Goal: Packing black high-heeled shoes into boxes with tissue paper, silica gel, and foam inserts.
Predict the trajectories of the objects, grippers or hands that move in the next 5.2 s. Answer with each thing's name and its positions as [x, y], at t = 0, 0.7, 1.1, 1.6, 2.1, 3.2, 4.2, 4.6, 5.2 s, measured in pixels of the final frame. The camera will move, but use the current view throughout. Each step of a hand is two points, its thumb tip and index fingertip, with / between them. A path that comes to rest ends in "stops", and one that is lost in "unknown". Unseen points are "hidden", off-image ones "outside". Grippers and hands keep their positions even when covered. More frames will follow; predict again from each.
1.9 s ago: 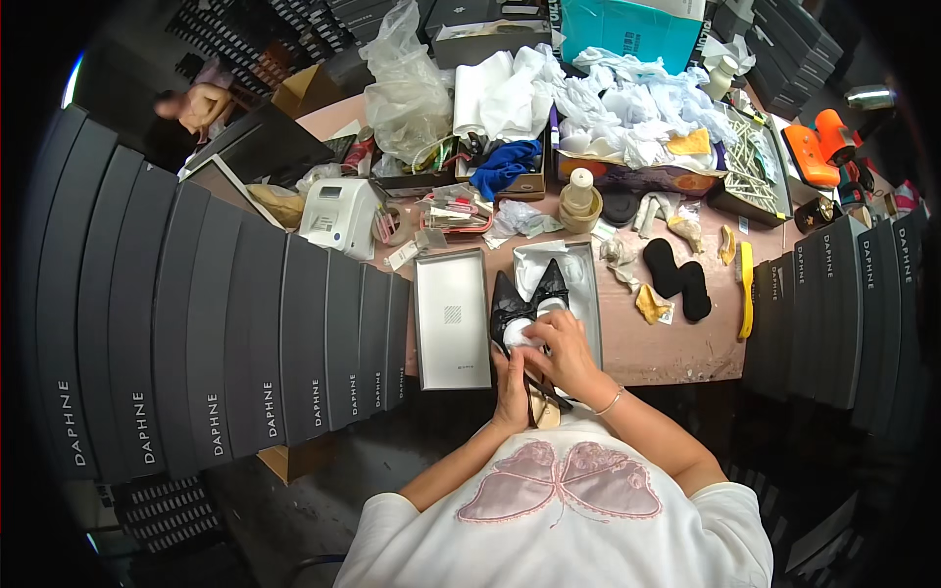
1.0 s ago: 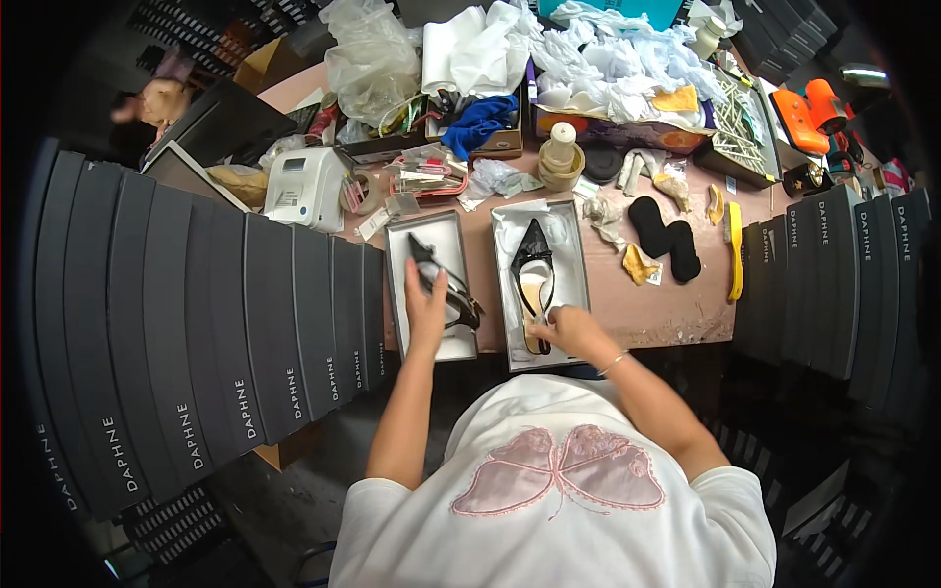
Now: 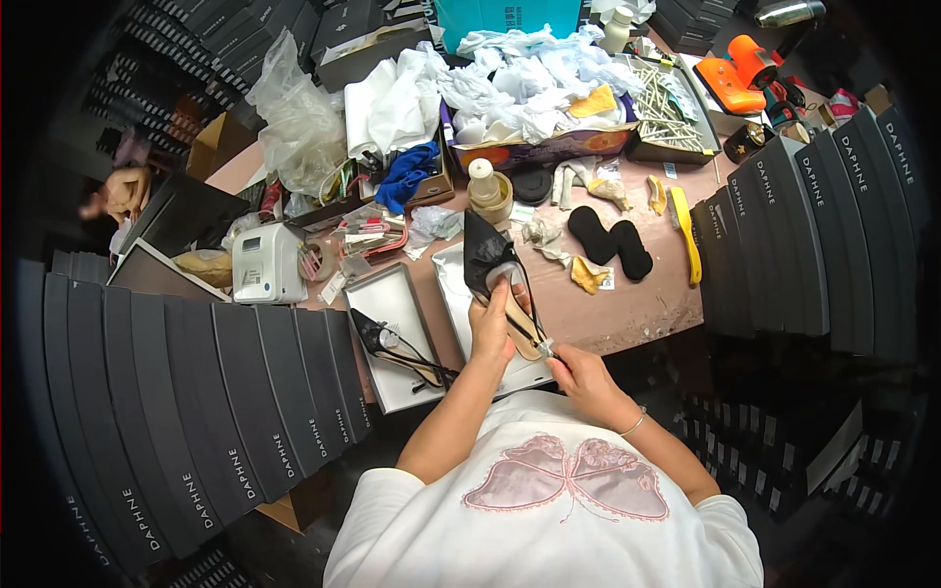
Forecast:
black slingback high-heeled shoe: [397, 350] [397, 350] [397, 350] [397, 350] [397, 350] [397, 352] [476, 331] [466, 338] [461, 315]
black slingback high-heeled shoe: [503, 285] [401, 284] [436, 350] [402, 381] [435, 359] [475, 333] [519, 316] [510, 327] [506, 309]
small silica gel packet: hidden [490, 381] [490, 381] [493, 361] [451, 336] hidden hidden hidden hidden
left hand: [502, 278]/[504, 276] [391, 268]/[410, 268] [451, 361]/[438, 331] [429, 363]/[420, 355] [469, 360]/[453, 328] [401, 352]/[388, 350] [479, 363]/[474, 337] [467, 375]/[456, 344] [464, 368]/[464, 329]
right hand: [549, 365]/[553, 358] [733, 389]/[750, 372] [500, 354]/[497, 346] [500, 367]/[498, 354] [464, 354]/[465, 351] [491, 312]/[488, 283] [541, 333]/[542, 296] [540, 349]/[544, 302] [552, 336]/[522, 304]

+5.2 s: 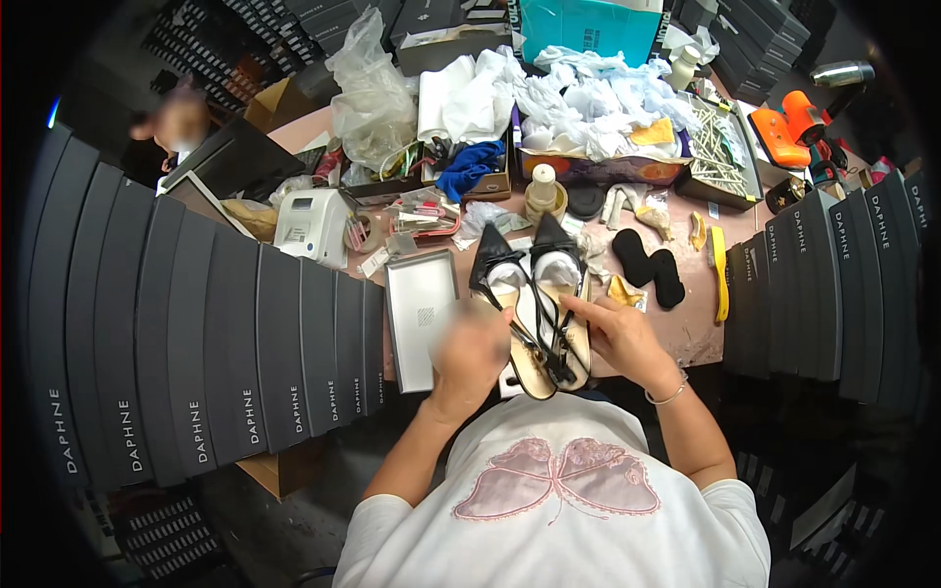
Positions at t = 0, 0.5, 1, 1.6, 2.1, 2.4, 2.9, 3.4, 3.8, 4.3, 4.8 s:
black slingback high-heeled shoe: [510, 301] [510, 339] [512, 337] [495, 351] [504, 301] [501, 298] [483, 319] [502, 347] [501, 364] [463, 355] [419, 327]
black slingback high-heeled shoe: [560, 298] [565, 331] [564, 329] [544, 315] [530, 278] [530, 278] [530, 278] [530, 278] [530, 278] [530, 278] [530, 305]
black sponge pad: [632, 257] [632, 257] [632, 257] [632, 257] [622, 229] [583, 203] [522, 369] [499, 292] [514, 321] [518, 374] [604, 342]
left hand: [500, 355]/[509, 316] [510, 338]/[514, 313] [498, 312]/[507, 295] [464, 334]/[494, 338] [469, 296]/[499, 288] [460, 285]/[491, 273] [449, 306]/[480, 294] [471, 343]/[492, 328] [502, 376]/[503, 346] [445, 347]/[461, 330] [526, 290]/[513, 259]
right hand: [588, 339]/[567, 303] [574, 320]/[558, 328] [575, 298]/[553, 313] [546, 298]/[544, 290] [625, 243]/[629, 218] [600, 210]/[594, 188] [527, 386]/[513, 373] [499, 314]/[492, 298] [555, 341]/[523, 335] [525, 373]/[504, 353] [607, 342]/[601, 319]

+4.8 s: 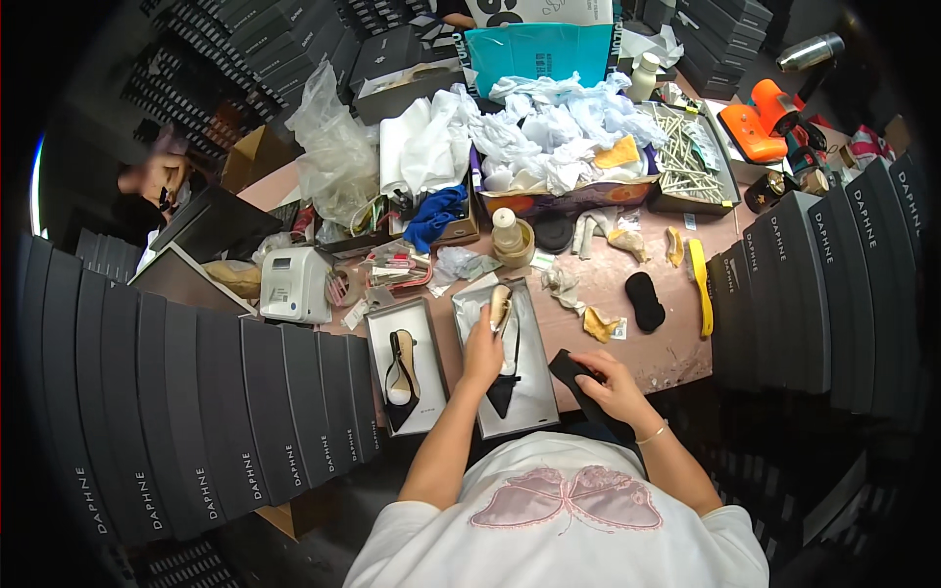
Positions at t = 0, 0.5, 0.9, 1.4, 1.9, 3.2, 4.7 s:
black slingback high-heeled shoe: [503, 350] [463, 378] [453, 386] [453, 380] [463, 407] [434, 378] [534, 412]
black sponge pad: [578, 381] [496, 418] [468, 349] [489, 396] [510, 440] [527, 365] [579, 284]
left hand: [501, 331]/[485, 303] [456, 346]/[468, 338] [458, 355]/[468, 345] [454, 351]/[467, 341] [462, 387]/[479, 391] [405, 340]/[412, 328] [538, 387]/[525, 391]
right hand: [581, 380]/[573, 358] [492, 418]/[485, 403] [473, 393]/[462, 384] [471, 432]/[454, 421] [504, 431]/[488, 421] [535, 376]/[522, 350] [573, 335]/[568, 284]

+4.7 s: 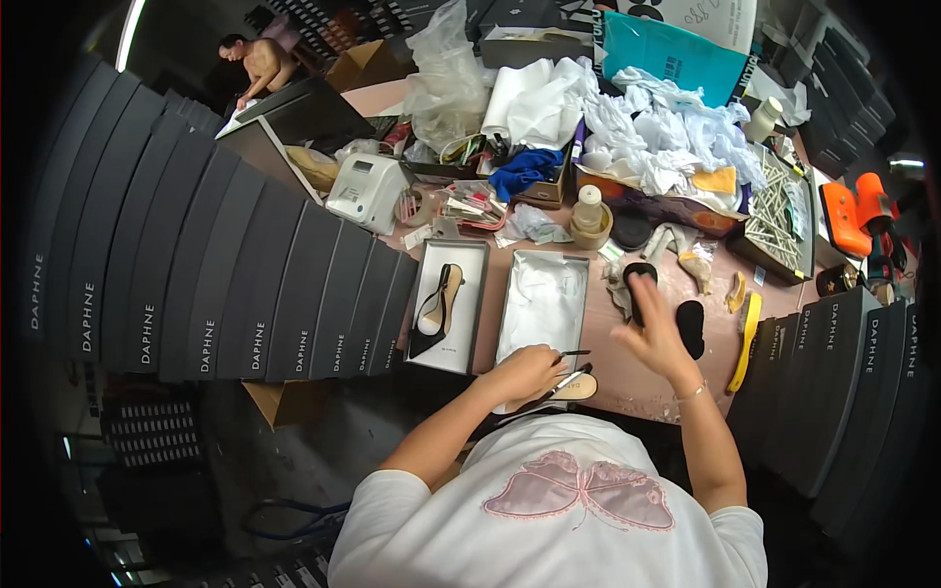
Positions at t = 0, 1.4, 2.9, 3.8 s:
black slingback high-heeled shoe: [551, 387] [612, 343] [612, 393] [546, 401]
black sponge pad: [640, 287] [669, 294] stops
white shoe dust bag: [544, 304] [513, 304] [544, 351] [543, 337]
left hand: [564, 367]/[550, 366] [519, 294]/[516, 287] [545, 325]/[542, 312] [518, 339]/[526, 319]
right hand: [617, 329]/[631, 279] [638, 383]/[598, 347] [624, 438]/[615, 413] [559, 419]/[547, 402]

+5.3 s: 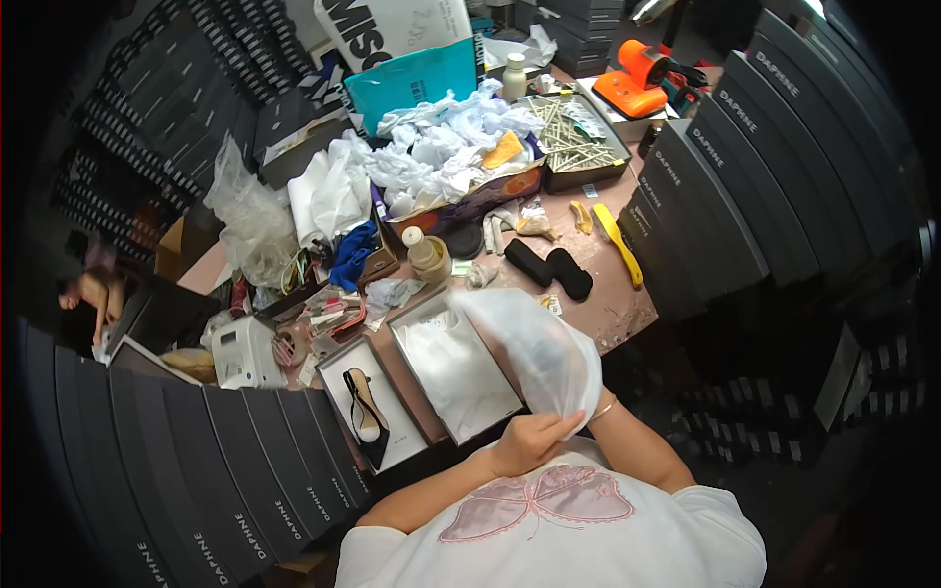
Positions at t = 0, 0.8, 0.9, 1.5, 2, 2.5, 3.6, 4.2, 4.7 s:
black slingback high-heeled shoe: [366, 417] [366, 417] [366, 417] [366, 417] [366, 417] [366, 417] [454, 388] [475, 376] [492, 367]
white shoe dust bag: [540, 353] [608, 292] stops
white shoe dust bag: [453, 367] [446, 347] [441, 338] [434, 318] [434, 309] [441, 420] [373, 383] [392, 338] [393, 351]
left hand: [561, 439]/[587, 415] [483, 364]/[487, 362] [463, 358]/[469, 352] [374, 320]/[375, 309] [345, 354]/[340, 344] [410, 436]/[383, 416] [358, 376]/[350, 371] [383, 394]/[380, 389] [447, 368]/[444, 352]
right hand: [544, 354]/[536, 329] [525, 362]/[509, 340] [484, 371]/[473, 353] [490, 379]/[490, 372] [476, 310]/[464, 309] [472, 422]/[478, 424] [513, 398]/[482, 386] [509, 363]/[486, 377] [505, 347]/[480, 360]

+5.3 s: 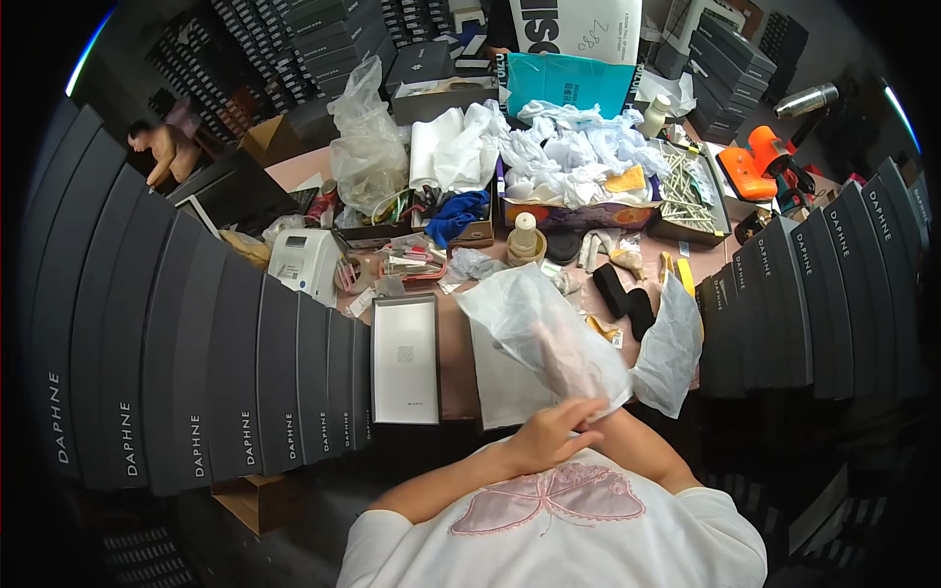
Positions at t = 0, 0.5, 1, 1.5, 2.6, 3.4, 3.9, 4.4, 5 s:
white shoe dust bag: [669, 347] [669, 347] [669, 347] [669, 347] [669, 347] [669, 347] [669, 347] [680, 336] [698, 326]
white shoe dust bag: [544, 335] [422, 326] [648, 359] [613, 328] [489, 348] [486, 350] hidden hidden hidden
white foam wrapping sheet: [506, 388] [506, 388] [514, 360] [540, 350] [494, 360] [506, 357] [525, 355] [523, 352] [537, 332]
left hand: [586, 426]/[584, 398] [450, 365]/[439, 349] [515, 346]/[520, 324] [508, 370]/[514, 344] [430, 324]/[432, 314] [454, 336]/[461, 334] [524, 389]/[510, 349] [519, 378]/[514, 360] [620, 341]/[625, 341]
right hand: [541, 337]/[533, 316] [521, 390]/[517, 357] [635, 389]/[634, 372] [614, 339]/[621, 323] [505, 366]/[505, 346] [502, 390]/[503, 379] [528, 313]/[527, 294] [645, 355]/[649, 333] [701, 332]/[692, 303]

